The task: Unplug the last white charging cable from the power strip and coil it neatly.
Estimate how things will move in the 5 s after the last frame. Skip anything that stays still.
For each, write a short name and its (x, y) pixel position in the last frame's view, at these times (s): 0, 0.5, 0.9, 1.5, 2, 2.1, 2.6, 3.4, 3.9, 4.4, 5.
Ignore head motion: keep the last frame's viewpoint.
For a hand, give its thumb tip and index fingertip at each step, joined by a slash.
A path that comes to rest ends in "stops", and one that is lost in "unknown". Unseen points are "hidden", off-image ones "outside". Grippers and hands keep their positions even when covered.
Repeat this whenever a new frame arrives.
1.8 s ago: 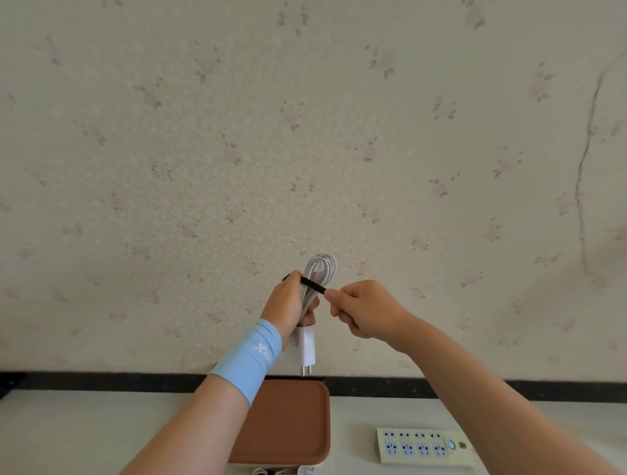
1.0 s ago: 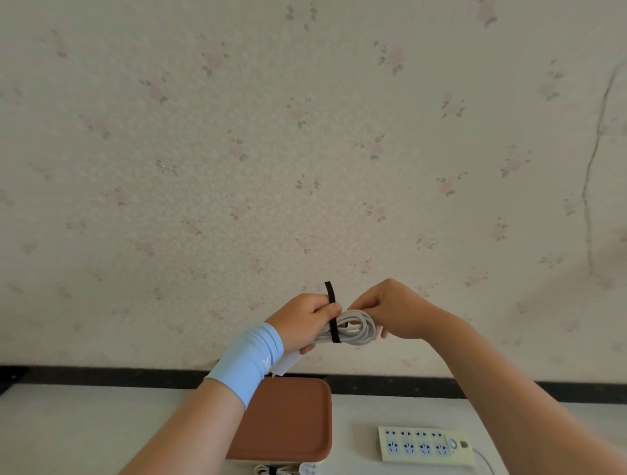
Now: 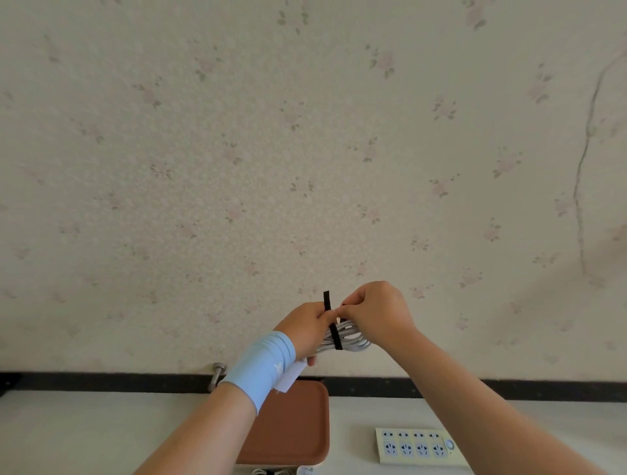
white 90W charger with strapped coiled cable: (336, 339) (305, 345) (297, 345) (319, 339) (318, 338) (318, 337) (321, 334) (302, 320) (303, 325) (306, 334) (294, 311)
left hand: (333, 307)/(332, 329) (309, 325)/(314, 337) (305, 304)/(311, 323) (327, 309)/(318, 330) (330, 309)/(328, 322) (330, 306)/(330, 316) (326, 305)/(327, 320) (308, 297)/(319, 312) (312, 301)/(320, 317) (320, 314)/(326, 313) (294, 292)/(302, 296)
right hand: (337, 308)/(342, 311) (315, 318)/(317, 320) (309, 321)/(313, 325) (332, 335)/(339, 327) (331, 333)/(338, 321) (332, 330)/(339, 319) (335, 326)/(336, 311) (328, 321)/(325, 286) (321, 310)/(318, 307) (321, 331)/(319, 295) (294, 337)/(303, 292)

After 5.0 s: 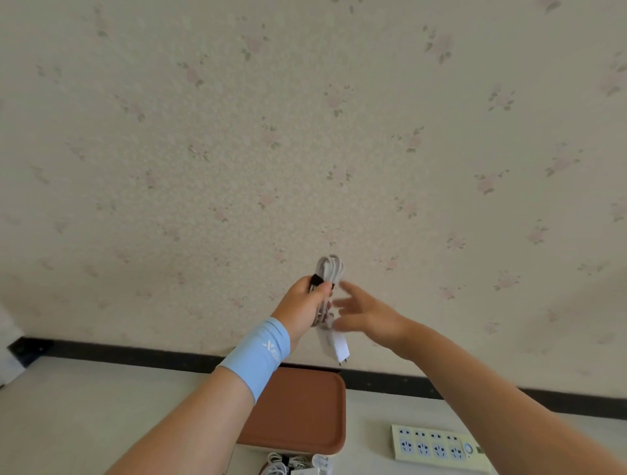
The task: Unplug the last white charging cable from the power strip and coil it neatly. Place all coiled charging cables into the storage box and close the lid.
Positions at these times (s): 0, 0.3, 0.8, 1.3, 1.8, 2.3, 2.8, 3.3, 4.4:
white 90W charger with strapped coiled cable: (326, 302) (319, 308) (296, 361) (299, 450) (282, 474) (283, 471) (301, 473) stops
brown plastic box lid: (296, 409) (296, 409) (296, 409) (296, 409) (296, 409) (296, 409) (290, 404) (290, 405) (300, 365)
left hand: (329, 282)/(335, 287) (320, 288)/(318, 291) (290, 344)/(275, 330) (283, 442)/(272, 433) (261, 459)/(255, 453) (256, 460)/(262, 446) (287, 438)/(294, 422) (293, 444)/(300, 427) (272, 386)/(290, 368)
right hand: (328, 328)/(334, 283) (319, 341)/(315, 329) (317, 395)/(317, 363) (317, 464)/(317, 438) outside/(298, 455) outside/(300, 460) (328, 449)/(310, 423) (329, 443)/(318, 431) (331, 378)/(319, 359)

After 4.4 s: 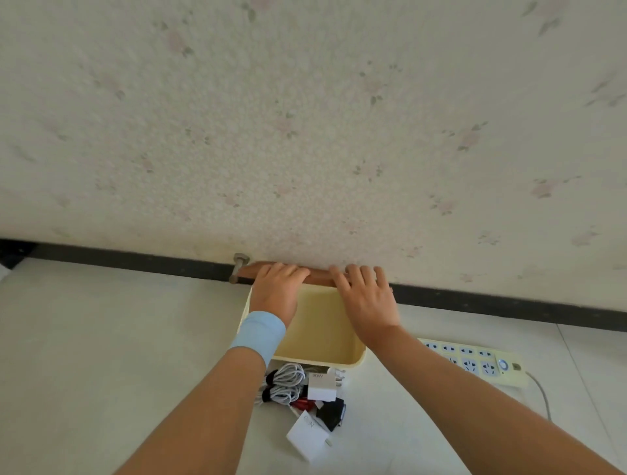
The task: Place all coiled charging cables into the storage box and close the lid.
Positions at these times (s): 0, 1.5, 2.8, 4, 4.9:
white 90W charger with strapped coiled cable: (302, 380) (302, 380) (308, 333) (304, 348) (304, 348)
brown plastic box lid: (316, 277) (454, 304) stops
white 120W charger with coiled cable: (299, 421) (299, 421) (299, 421) (284, 426) (274, 391)
left hand: (282, 301)/(304, 282) (370, 310)/(377, 294) (277, 341)/(294, 310) (280, 402)/(297, 393) (279, 391)/(280, 364)
right hand: (356, 295)/(341, 272) (402, 306)/(391, 294) (329, 337)/(323, 326) (300, 419)/(319, 421) (313, 408)/(308, 364)

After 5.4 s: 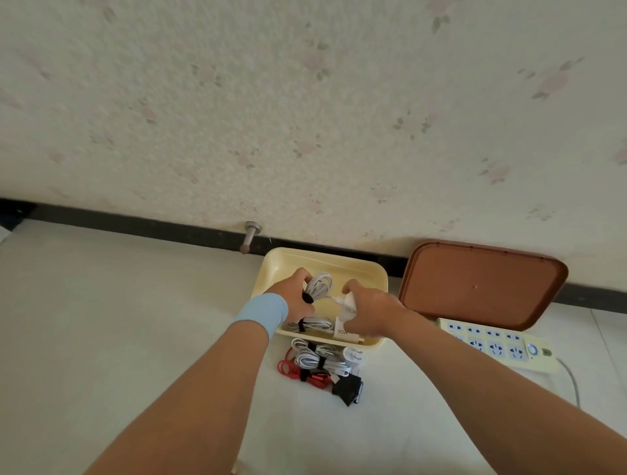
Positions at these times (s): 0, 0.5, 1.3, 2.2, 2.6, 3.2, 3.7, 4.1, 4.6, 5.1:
white 120W charger with coiled cable: (329, 296) (328, 296) (315, 307) (315, 307) (315, 307) (314, 294) (320, 294) (323, 299) (323, 309) (318, 318)
small black charger with coiled white cable: (321, 362) (321, 362) (329, 367) (323, 323) (314, 296) (289, 287) stops
left hand: (310, 308)/(311, 283) (289, 303)/(307, 292) (309, 358)/(322, 355) (314, 319)/(310, 317) (289, 297)/(301, 291) (295, 318)/(305, 311) (305, 317)/(316, 316) (310, 338)/(308, 310) (299, 322)/(297, 290) (320, 361)/(313, 373)
right hand: (345, 323)/(345, 293) (353, 313)/(347, 301) (336, 376)/(338, 363) (320, 338)/(323, 320) (330, 303)/(327, 287) (343, 303)/(333, 285) (347, 317)/(342, 292) (335, 336)/(334, 293) (346, 342)/(333, 299) (340, 385)/(349, 389)

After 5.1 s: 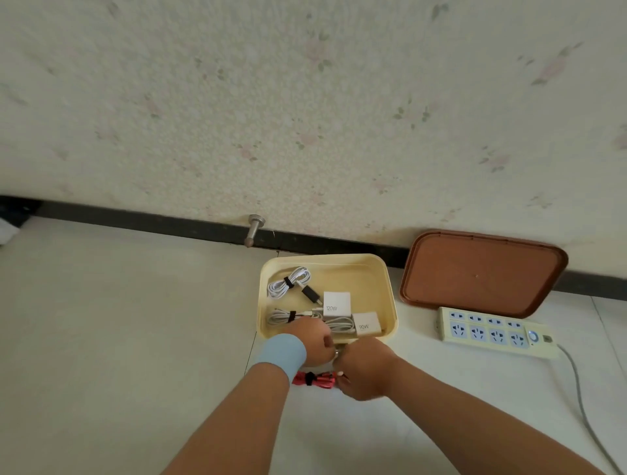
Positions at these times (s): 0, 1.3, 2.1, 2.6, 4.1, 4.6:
black charger with coiled red cable: (320, 380) (338, 396) (329, 294) (336, 285) (358, 283) (358, 283)
small white charger with thin coiled cable: (336, 354) (339, 377) (327, 281) (335, 279) (361, 276) (361, 276)
left hand: (325, 348)/(317, 360) (326, 401)/(325, 373) (304, 286)/(315, 269) (313, 296)/(317, 276) (329, 273)/(341, 261) (421, 265)/(433, 232)
right hand: (344, 372)/(354, 376) (357, 398)/(354, 372) (357, 301)/(342, 271) (356, 295)/(357, 266) (391, 267)/(383, 261) (463, 267)/(448, 229)

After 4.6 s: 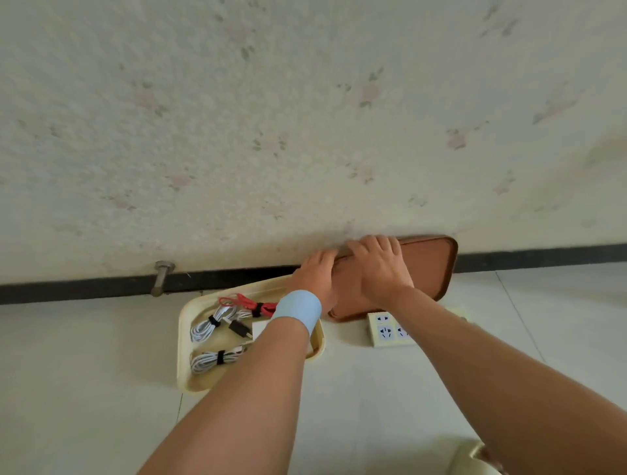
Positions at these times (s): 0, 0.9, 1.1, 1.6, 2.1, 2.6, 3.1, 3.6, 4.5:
brown plastic box lid: (392, 276) (264, 273) (261, 289) (252, 328) (253, 330) (252, 331) (258, 332) (255, 331) (254, 317)
cream plastic storage box: (247, 331) (247, 331) (247, 331) hidden hidden hidden hidden hidden (252, 367)
left hand: (329, 280)/(336, 246) (211, 276)/(227, 270) (184, 319)/(210, 286) (209, 381)/(205, 353) (194, 366)/(182, 350) (239, 369)/(205, 330) (238, 373)/(226, 294) (239, 363)/(186, 325) (228, 358)/(178, 330)
right hand: (369, 273)/(350, 240) (309, 283)/(292, 275) (284, 306)/(254, 290) (274, 346)/(266, 326) (290, 348)/(299, 317) (283, 357)/(281, 295) (283, 356)/(271, 280) (278, 355)/(297, 300) (278, 360)/(297, 300)

